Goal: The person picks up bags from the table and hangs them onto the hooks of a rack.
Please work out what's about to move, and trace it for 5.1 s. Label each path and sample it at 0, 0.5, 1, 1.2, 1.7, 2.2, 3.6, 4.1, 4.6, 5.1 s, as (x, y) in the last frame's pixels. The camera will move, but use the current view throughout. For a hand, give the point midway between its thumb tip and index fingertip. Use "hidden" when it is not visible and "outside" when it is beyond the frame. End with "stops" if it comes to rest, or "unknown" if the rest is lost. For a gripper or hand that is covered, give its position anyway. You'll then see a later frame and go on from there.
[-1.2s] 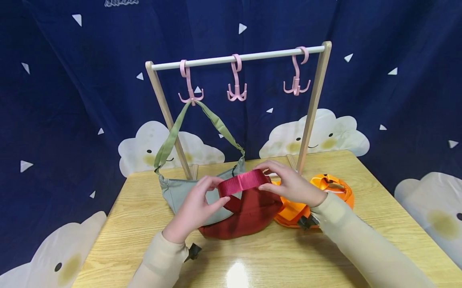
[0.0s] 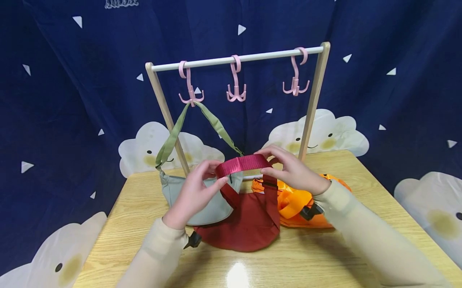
dark red shoulder bag: (244, 221) (243, 221) (243, 221) (243, 220) (244, 218) (246, 216) (256, 207) (256, 206) stops
left hand: (227, 172) (227, 165) (228, 155) (227, 150) (227, 142) (227, 134) (225, 117) (224, 112) (224, 107) (226, 105)
right hand: (260, 163) (261, 157) (261, 148) (261, 144) (261, 134) (261, 126) (261, 106) (259, 101) (257, 98) (256, 95)

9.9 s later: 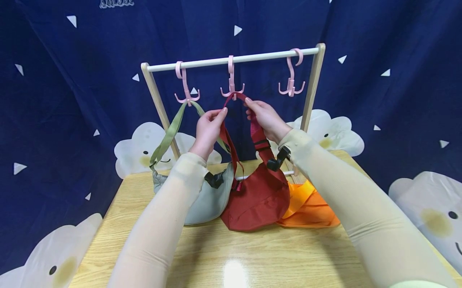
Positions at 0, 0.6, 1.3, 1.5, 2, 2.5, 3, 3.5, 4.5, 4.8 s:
left hand: (227, 110) (227, 111) (229, 114) (229, 115) (229, 118) (224, 122) (222, 132) (221, 147) (227, 172) (233, 178)
right hand: (247, 104) (247, 104) (247, 106) (247, 107) (250, 110) (260, 111) (269, 115) (271, 130) (277, 165) (278, 170)

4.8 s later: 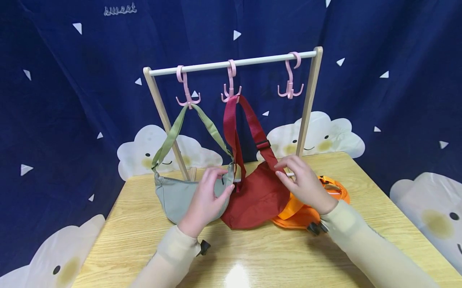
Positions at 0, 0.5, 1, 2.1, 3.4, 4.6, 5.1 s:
left hand: (233, 179) (240, 186) (248, 195) (277, 204) (281, 214) stops
right hand: (278, 171) (278, 178) (279, 189) (297, 192) (302, 198) stops

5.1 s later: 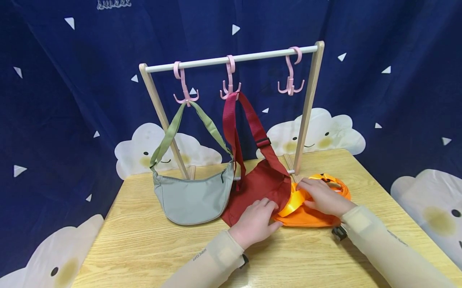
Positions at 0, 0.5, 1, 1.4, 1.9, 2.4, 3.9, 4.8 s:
orange waist bag: (313, 202) (313, 202) (313, 203) (313, 204) (314, 205) (312, 209) (307, 222) (305, 224)
left hand: (281, 216) (281, 215) (281, 210) (282, 205) (286, 199) (289, 198) (282, 199) (278, 191)

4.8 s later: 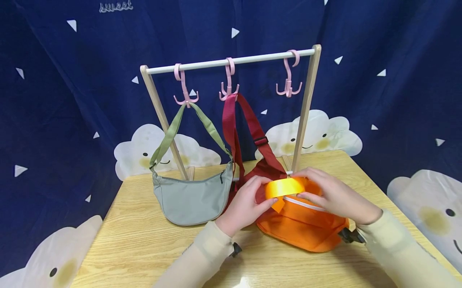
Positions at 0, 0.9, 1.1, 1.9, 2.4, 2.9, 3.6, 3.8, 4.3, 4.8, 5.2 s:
orange waist bag: (303, 223) (301, 225) (301, 225) (302, 225) (303, 224) (308, 222) (308, 217) (306, 214) (305, 211) (305, 209) (307, 206)
left hand: (276, 191) (278, 179) (278, 177) (282, 164) (282, 158) (282, 150) (278, 137) (276, 134) (274, 125) (272, 120) (270, 112)
right hand: (297, 188) (301, 178) (302, 175) (306, 163) (308, 157) (311, 147) (310, 132) (310, 128) (309, 118) (309, 110) (307, 97)

